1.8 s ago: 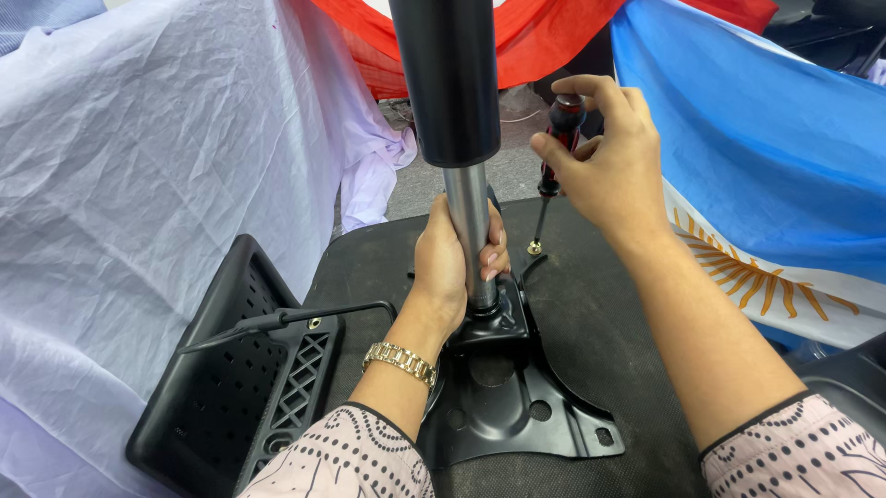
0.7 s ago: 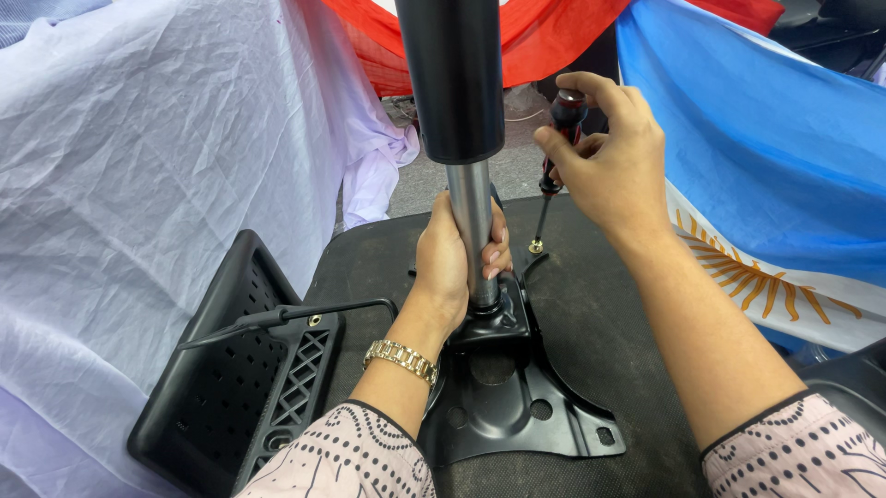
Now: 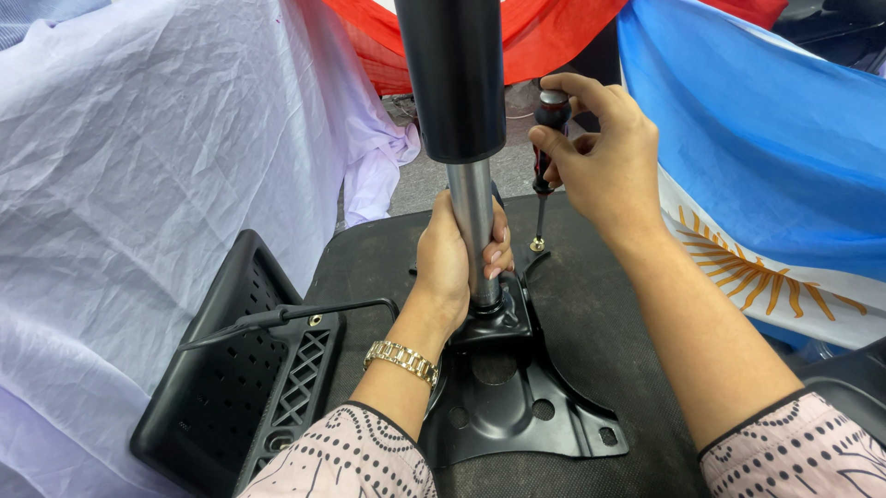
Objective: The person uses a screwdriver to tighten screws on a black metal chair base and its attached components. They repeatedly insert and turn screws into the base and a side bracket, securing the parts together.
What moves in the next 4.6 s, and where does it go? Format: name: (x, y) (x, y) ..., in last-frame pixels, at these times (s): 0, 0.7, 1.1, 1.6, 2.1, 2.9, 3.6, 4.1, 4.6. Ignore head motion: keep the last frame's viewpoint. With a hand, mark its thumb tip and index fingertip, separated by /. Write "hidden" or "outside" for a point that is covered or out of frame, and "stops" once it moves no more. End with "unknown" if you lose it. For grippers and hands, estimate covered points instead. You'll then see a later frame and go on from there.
right hand: (536, 132)/(548, 85) (545, 132)/(562, 83) (541, 136)/(559, 86) (538, 137)/(547, 87) (530, 135)/(553, 87) (530, 135)/(546, 86) (543, 135)/(550, 86) (559, 129)/(562, 72) (571, 125)/(577, 63)

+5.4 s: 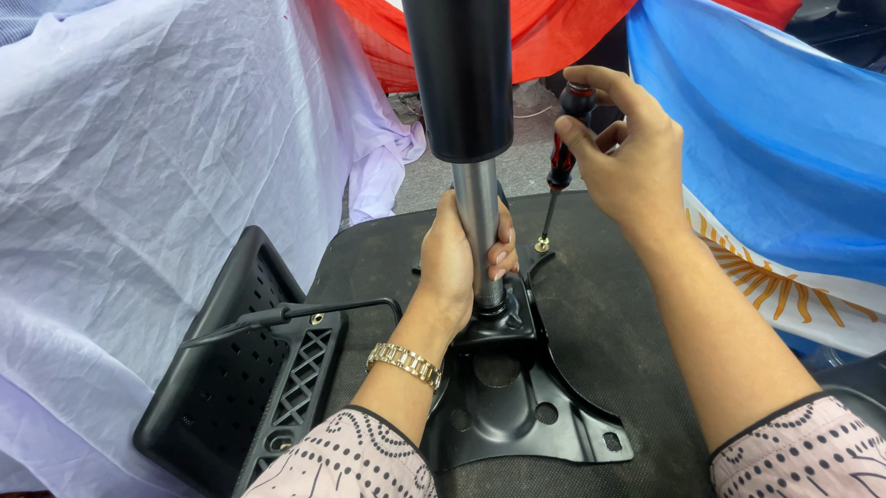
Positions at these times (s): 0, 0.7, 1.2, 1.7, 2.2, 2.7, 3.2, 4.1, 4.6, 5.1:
red and black screwdriver: (563, 158) (568, 157) (572, 155) (576, 155) (584, 156) (583, 156) (566, 159) (579, 154) (573, 150) (572, 149)
right hand: (559, 120)/(571, 66) (558, 136)/(587, 70) (569, 123)/(588, 70) (576, 117)/(600, 74) (584, 121)/(611, 71) (587, 118)/(608, 76) (560, 130)/(578, 78) (572, 122)/(596, 71) (564, 128)/(586, 67) (563, 127)/(591, 67)

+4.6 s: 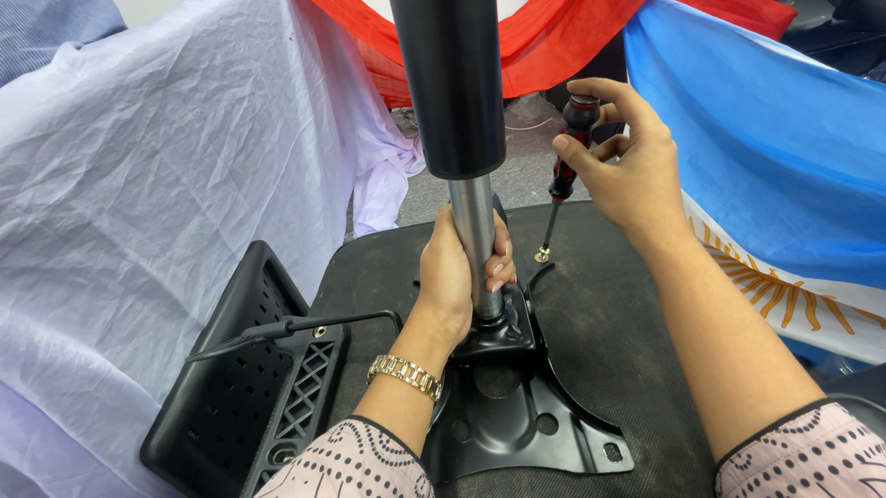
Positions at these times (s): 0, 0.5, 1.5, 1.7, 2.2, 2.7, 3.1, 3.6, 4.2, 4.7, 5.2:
right hand: (557, 145)/(576, 86) (556, 144)/(581, 87) (571, 133)/(593, 93) (576, 140)/(592, 86) (570, 147)/(581, 90) (581, 144)/(593, 85) (565, 143)/(584, 89) (556, 154)/(559, 99) (584, 141)/(610, 81) (574, 133)/(592, 94) (571, 130)/(589, 88)

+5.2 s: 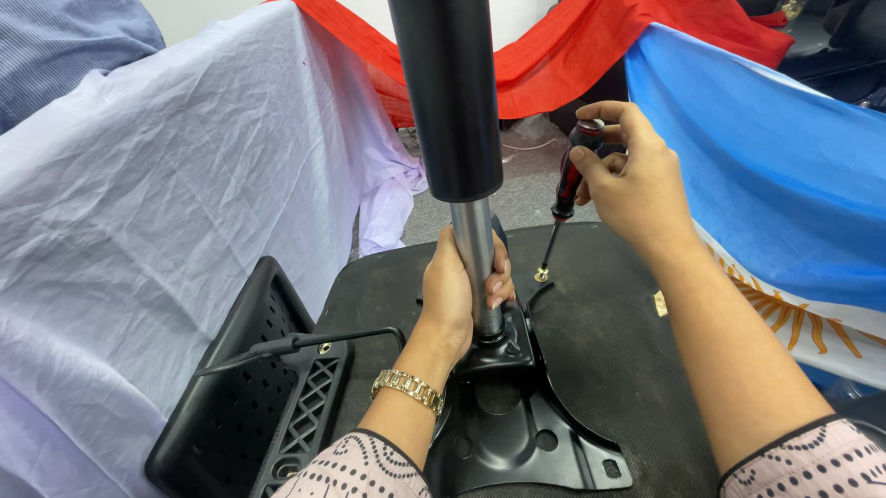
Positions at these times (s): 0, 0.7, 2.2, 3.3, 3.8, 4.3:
red and black screwdriver: (569, 184) (574, 189) (551, 193) (570, 188) (571, 186) (578, 183)
left hand: (450, 222)/(501, 264) (449, 224)/(498, 269) (443, 228)/(495, 272) (406, 177)/(425, 186) (493, 260)/(501, 249) (483, 211)/(498, 220)
right hand: (570, 153)/(586, 113) (573, 166)/(589, 120) (555, 180)/(543, 126) (567, 170)/(589, 116) (571, 163)/(589, 109) (583, 161)/(628, 87)

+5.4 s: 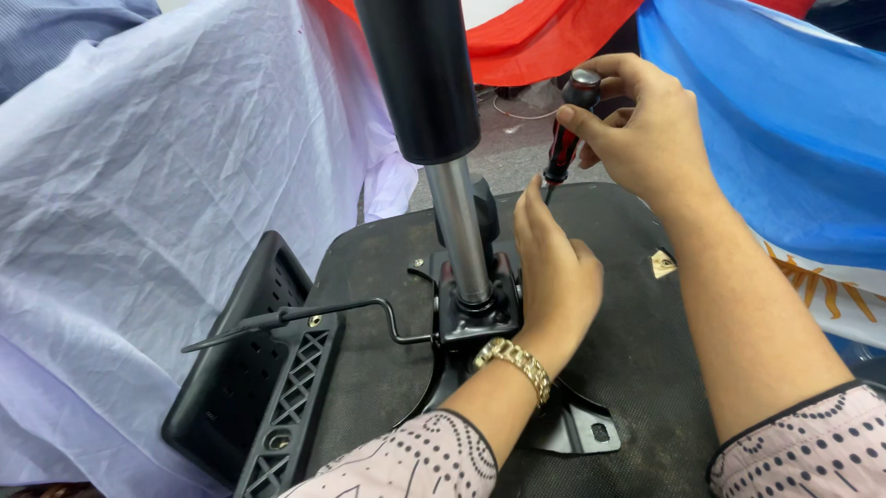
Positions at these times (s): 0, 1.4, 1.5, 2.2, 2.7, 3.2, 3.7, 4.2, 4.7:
red and black screwdriver: (563, 145) (576, 140) (577, 139) (580, 138) (575, 145) (577, 145) (576, 143) (590, 134) (687, 91)
left hand: (566, 241)/(532, 176) (567, 246)/(554, 230) (568, 248)/(553, 230) (574, 249)/(553, 229) (563, 247)/(553, 248) (558, 239)/(556, 239) (558, 237)/(550, 234) (560, 222)/(544, 221) (580, 207)/(565, 208)
right hand: (563, 113)/(582, 79) (581, 117)/(582, 62) (583, 115)/(582, 58) (566, 119)/(592, 62) (571, 118)/(590, 64) (572, 114)/(593, 62) (576, 112)/(592, 62) (588, 93)/(614, 41) (719, 23)/(753, 3)

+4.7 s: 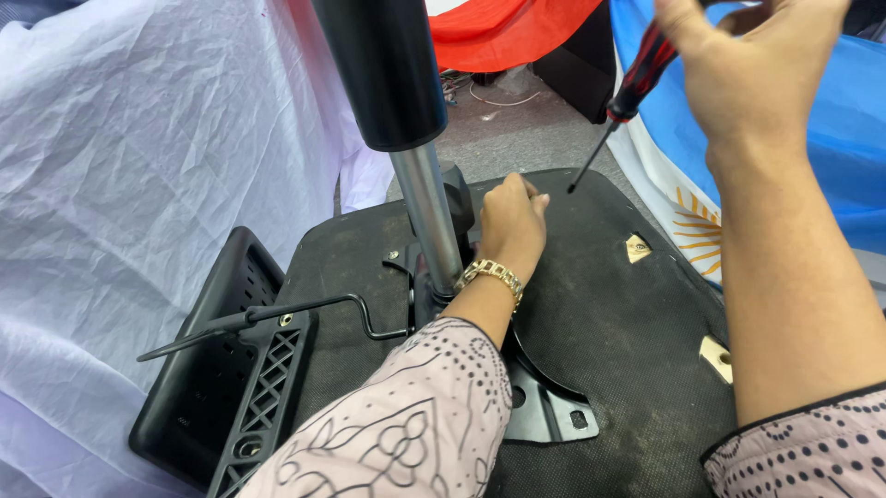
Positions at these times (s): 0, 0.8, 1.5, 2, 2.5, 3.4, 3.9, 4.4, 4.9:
red and black screwdriver: (642, 76) (807, 257) outside outside outside (549, 333) (560, 318) (605, 347) (433, 219)
left hand: (544, 195)/(530, 197) (836, 155)/(829, 154) outside outside (877, 12)/(839, 54) (664, 179)/(700, 171) (386, 261)/(408, 251) (344, 229)/(362, 214) (321, 223)/(335, 208)
right hand: (671, 7)/outside (860, 131)/(854, 165) outside outside outside/(873, 148) (554, 206)/(531, 220) (517, 238)/(517, 206) (572, 241)/(526, 246) (323, 107)/(346, 121)

